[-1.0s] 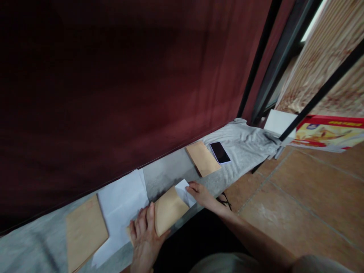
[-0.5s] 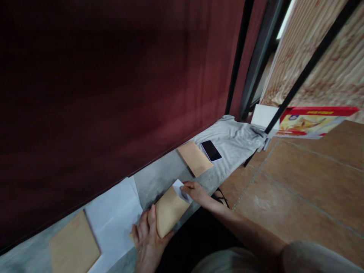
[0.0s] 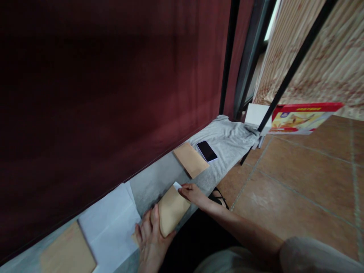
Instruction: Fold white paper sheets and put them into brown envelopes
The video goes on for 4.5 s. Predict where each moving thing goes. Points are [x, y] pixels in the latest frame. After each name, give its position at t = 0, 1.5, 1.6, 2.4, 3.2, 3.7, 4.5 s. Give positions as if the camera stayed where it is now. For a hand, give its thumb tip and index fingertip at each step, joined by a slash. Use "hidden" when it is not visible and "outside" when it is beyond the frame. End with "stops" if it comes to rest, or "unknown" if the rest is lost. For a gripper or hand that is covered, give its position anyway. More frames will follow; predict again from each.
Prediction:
brown envelope: [169, 211] [168, 199] [166, 197] [161, 194] [161, 193] [163, 190] [162, 194]
folded white paper sheet: [178, 187] [186, 184] [187, 183] hidden hidden hidden hidden
left hand: [167, 227]/[156, 207] [169, 216]/[157, 199] [169, 215]/[152, 200] [175, 207]/[172, 206] [177, 206]/[172, 203] [164, 208]/[157, 201] [168, 181]/[164, 172]
right hand: [177, 190]/[179, 199] [185, 194]/[185, 191] [185, 193]/[186, 189] [179, 197]/[182, 193] [179, 197]/[181, 194] [185, 195]/[182, 191] [181, 202]/[175, 200]

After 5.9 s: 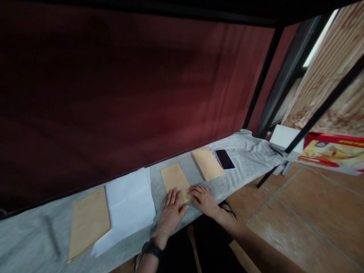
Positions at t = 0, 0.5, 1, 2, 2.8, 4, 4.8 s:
left hand: [185, 205]/[181, 191] [185, 204]/[185, 192] [183, 205]/[186, 193] [175, 208]/[177, 205] [173, 204]/[174, 208] [185, 195]/[184, 184] [182, 190]/[183, 182]
right hand: [193, 198]/[187, 195] [183, 185]/[178, 182] [176, 174]/[175, 167] [191, 199]/[191, 199] [182, 216]/[177, 203] [187, 218]/[186, 200] [184, 216]/[184, 198]

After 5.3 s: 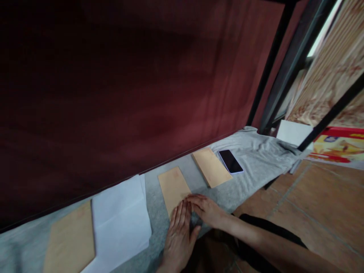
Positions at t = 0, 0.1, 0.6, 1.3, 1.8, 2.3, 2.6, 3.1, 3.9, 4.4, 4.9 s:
brown envelope: [175, 190] [174, 191] [174, 193] [174, 191] [176, 193] [175, 192] [176, 193] [174, 191] [176, 192] [176, 192] [181, 174]
left hand: [194, 228]/[190, 206] [197, 230]/[190, 208] [201, 230]/[194, 206] [203, 232]/[195, 207] [203, 233]/[194, 206] [204, 233]/[195, 206] [202, 231]/[194, 205] [201, 230]/[194, 207] [184, 232]/[178, 212] [175, 217]/[165, 201] [176, 204]/[176, 197]
right hand: [190, 207]/[182, 204] [187, 208]/[181, 201] [176, 189]/[176, 177] [182, 196]/[179, 184] [170, 183]/[173, 172] [167, 183]/[168, 174] [174, 182]/[175, 172] [192, 212]/[187, 198] [191, 231]/[187, 210] [188, 223]/[186, 208] [192, 192]/[190, 197]

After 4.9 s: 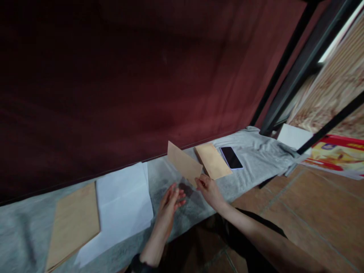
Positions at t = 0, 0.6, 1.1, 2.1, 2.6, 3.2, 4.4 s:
brown envelope: [184, 164] [181, 178] [180, 180] [179, 181] [178, 177] [178, 179] [179, 182]
left hand: [179, 190]/[178, 185] [179, 197]/[174, 187] [173, 201]/[173, 192] [187, 180]/[189, 170] [191, 193]/[192, 181] [203, 220]/[198, 197] [206, 227]/[200, 196]
right hand: [194, 181]/[192, 186] [187, 197]/[184, 204] [188, 218]/[183, 200] [187, 221]/[182, 200] unknown

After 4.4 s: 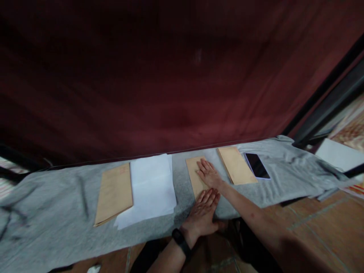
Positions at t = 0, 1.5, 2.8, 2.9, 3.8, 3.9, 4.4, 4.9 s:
left hand: [225, 227]/[220, 195] [223, 220]/[218, 197] [208, 200]/[208, 187] [209, 196]/[208, 183] [210, 177]/[207, 169] [210, 180]/[208, 172] [208, 201]/[208, 187] [210, 222]/[202, 196]
right hand: [198, 172]/[197, 163] [216, 195]/[210, 184] [206, 208]/[204, 196] [205, 209]/[203, 196] [205, 208]/[203, 196] [206, 208]/[203, 196] [210, 205]/[204, 196] [219, 205]/[212, 195]

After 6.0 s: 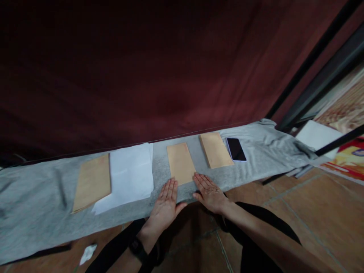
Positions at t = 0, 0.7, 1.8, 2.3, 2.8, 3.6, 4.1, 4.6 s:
left hand: [185, 203]/[178, 183] [182, 188]/[183, 176] [191, 154]/[187, 147] [189, 155]/[187, 147] [186, 171]/[188, 162] [182, 184]/[183, 180] [185, 177]/[186, 177] unknown
right hand: [194, 194]/[193, 178] [186, 195]/[185, 179] [183, 195]/[184, 177] [184, 195]/[184, 178] [187, 196]/[185, 178] [196, 177]/[190, 171] [197, 166]/[194, 163] [190, 170]/[188, 168]

